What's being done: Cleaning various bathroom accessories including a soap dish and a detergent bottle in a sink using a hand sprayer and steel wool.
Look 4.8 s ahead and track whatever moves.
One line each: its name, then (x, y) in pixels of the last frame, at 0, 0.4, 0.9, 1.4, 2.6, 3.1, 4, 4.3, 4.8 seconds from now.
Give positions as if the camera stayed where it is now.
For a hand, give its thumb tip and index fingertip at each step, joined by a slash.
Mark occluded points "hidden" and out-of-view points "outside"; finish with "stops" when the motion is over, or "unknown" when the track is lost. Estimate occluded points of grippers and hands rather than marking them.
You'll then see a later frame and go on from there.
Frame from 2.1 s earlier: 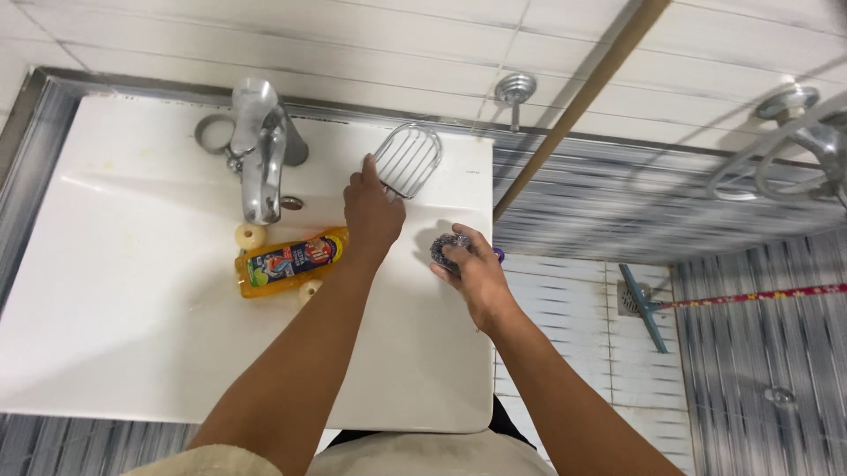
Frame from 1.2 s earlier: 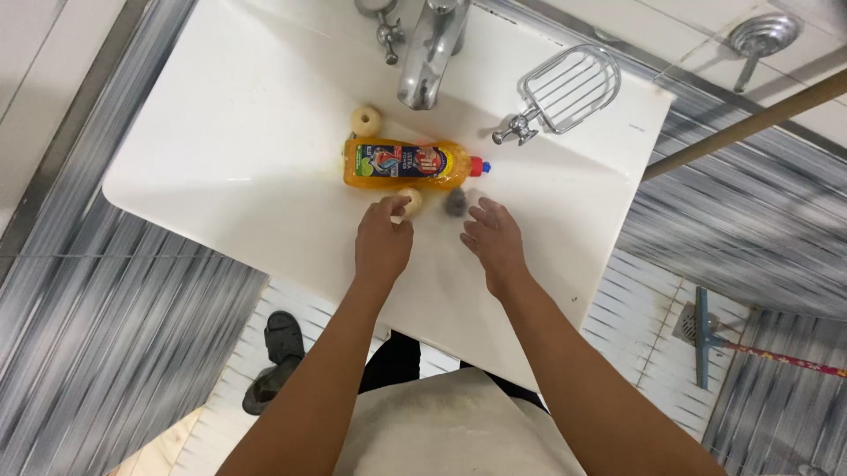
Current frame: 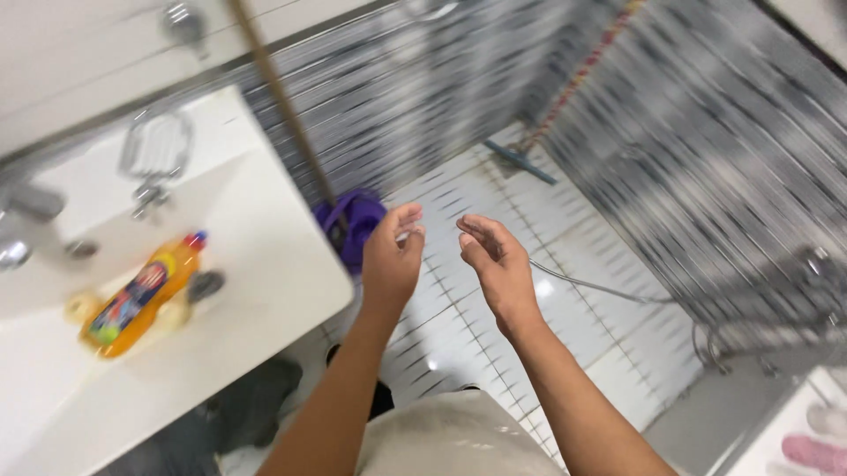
metal sprayer hose: (596, 286) (596, 286) (596, 286) (596, 286) (596, 286) (551, 258) (622, 279) (621, 265) (598, 263)
left hand: (417, 228)/(416, 206) (613, 238)/(615, 217) (741, 231)/(750, 214) (807, 212)/(813, 204) (760, 265)/(757, 260) (773, 276)/(754, 263) (718, 269)/(706, 271) (720, 253)/(709, 250) (678, 244)/(667, 241)
right hand: (465, 239)/(464, 221) (652, 253)/(648, 235) (791, 254)/(791, 245) outside (844, 289)/(831, 286) (835, 292)/(822, 287) (842, 280)/(829, 279) (822, 283)/(807, 283) (804, 283)/(787, 283)

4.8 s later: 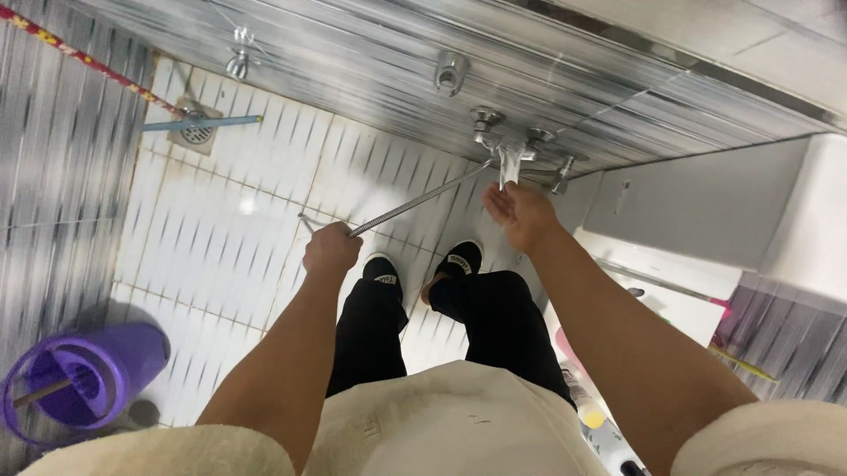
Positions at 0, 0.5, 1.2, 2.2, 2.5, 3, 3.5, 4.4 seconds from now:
metal sprayer hose: (377, 219) (356, 229) (324, 266) (194, 390) (147, 451) outside outside outside
chrome faucet lever: (510, 168) (509, 178) (490, 205) (491, 280) (491, 280) hidden hidden hidden
left hand: (359, 242)/(351, 240) (310, 264)/(308, 264) (245, 319)/(248, 312) outside outside outside outside outside
right hand: (510, 183)/(500, 186) (513, 196)/(503, 198) (497, 214)/(487, 216) (298, 334)/(297, 321) (234, 403)/(227, 382) outside outside outside

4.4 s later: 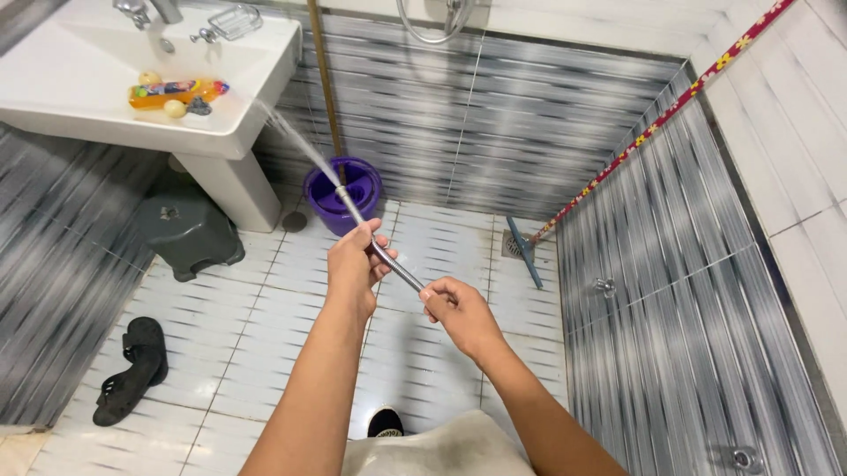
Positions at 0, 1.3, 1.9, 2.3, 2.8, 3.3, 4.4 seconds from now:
metal sprayer hose: (379, 249) (410, 292) (393, 290) (390, 293) (385, 295) (373, 306) (361, 320)
left hand: (362, 225)/(378, 222) (398, 277)/(416, 265) (383, 282)/(403, 269) (383, 285)/(403, 272) (379, 292)/(400, 280) (361, 301)/(385, 294) (344, 310)/(369, 302)
right hand: (421, 295)/(422, 299) (438, 342)/(440, 347) (432, 336)/(429, 339) (427, 340)/(427, 344) (425, 346)/(426, 350) (418, 351)/(418, 352) (406, 357)/(405, 356)

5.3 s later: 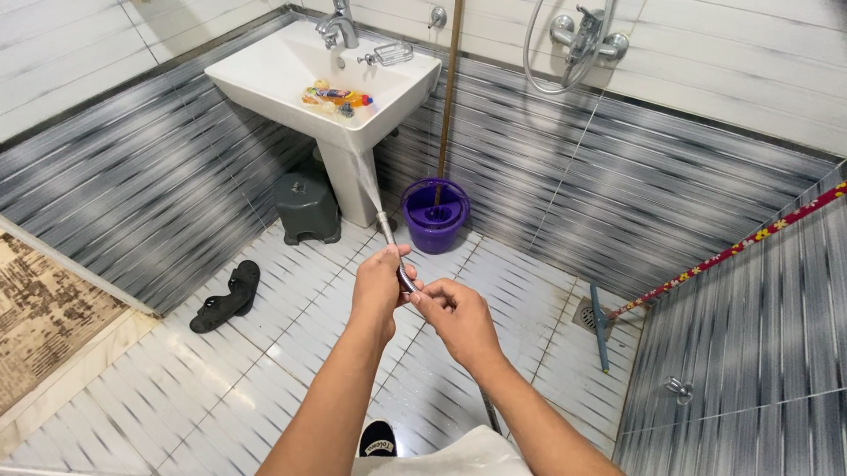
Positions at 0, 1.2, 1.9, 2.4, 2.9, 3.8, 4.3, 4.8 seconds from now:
metal sprayer hose: (398, 260) (431, 280) (520, 374) (552, 423) (566, 437) (560, 447) (555, 434) (545, 375)
left hand: (389, 247)/(409, 250) (421, 267)/(439, 271) (520, 356)/(527, 368) (553, 414)/(557, 422) (569, 428)/(571, 436) (561, 438)/(564, 445) (555, 423)/(559, 432) (541, 351)/(547, 371)
right hand: (413, 298)/(417, 302) (445, 313)/(447, 320) (562, 422)/(562, 418) outside outside outside outside (578, 394)/(576, 389)

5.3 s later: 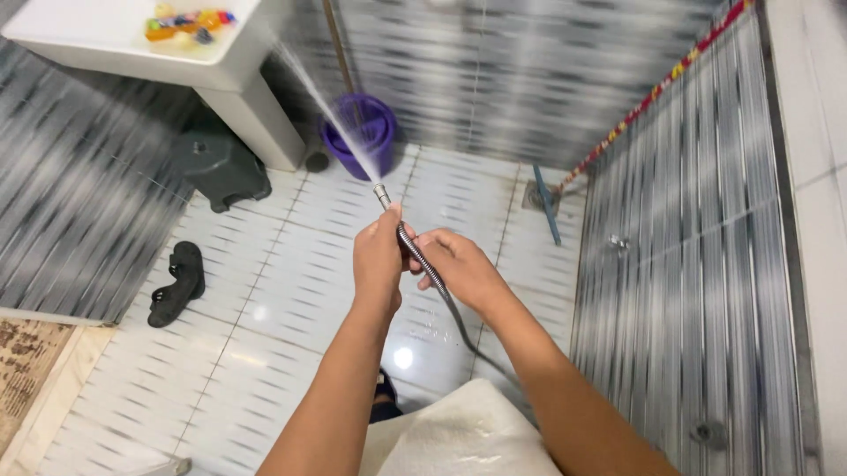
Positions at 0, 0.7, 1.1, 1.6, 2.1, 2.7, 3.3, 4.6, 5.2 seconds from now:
metal sprayer hose: (408, 242) (276, 208) (243, 218) (237, 222) (241, 226) (258, 219) (303, 212) (288, 199) (289, 196)
left hand: (393, 206)/(407, 233) (257, 171)/(289, 218) (219, 180)/(261, 219) (209, 186)/(252, 224) (215, 194)/(256, 230) (232, 187)/(273, 227) (273, 189)/(311, 220) (206, 80)/(219, 81) (211, 84)/(237, 64)
right hand: (423, 238)/(412, 251) (281, 231)/(306, 253) (250, 241)/(271, 264) (237, 248)/(266, 269) (240, 246)/(265, 267) (254, 241)/(278, 260) (290, 223)/(320, 248) (287, 213)/(321, 236) (291, 212)/(316, 233)

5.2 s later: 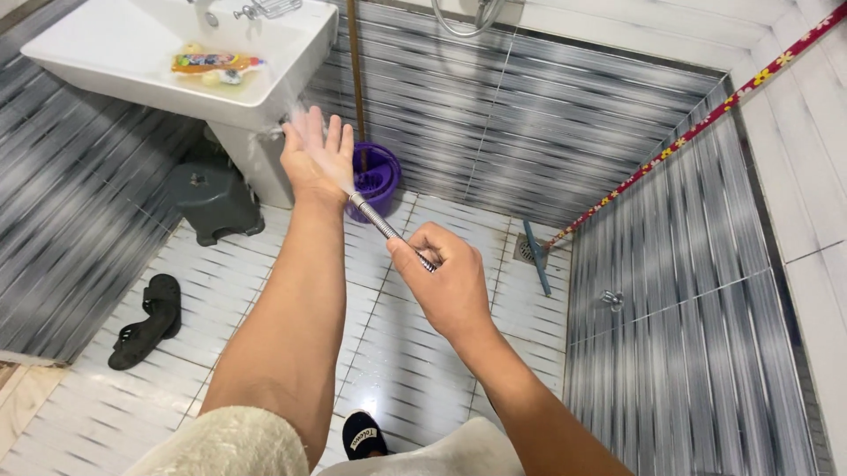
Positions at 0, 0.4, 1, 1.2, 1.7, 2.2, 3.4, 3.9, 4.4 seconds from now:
metal sprayer hose: (389, 231) (394, 229) (393, 239) (393, 238) (395, 241) (390, 249) (401, 235) (426, 240) (434, 269)
left hand: (283, 125)/(301, 110) (269, 138)/(290, 116) (287, 139)/(302, 137) (308, 138)/(315, 138) (339, 200)/(331, 167) (287, 139)/(301, 144) (343, 201)/(355, 207) (406, 200)/(430, 208) (411, 225)/(426, 242)
right hand: (391, 246)/(406, 266) (395, 245)/(413, 268) (394, 252)/(413, 273) (395, 254)/(414, 276) (396, 257)/(415, 278) (396, 264)/(413, 284) (407, 248)/(420, 272) (430, 261)/(444, 281) (427, 218)/(434, 208)

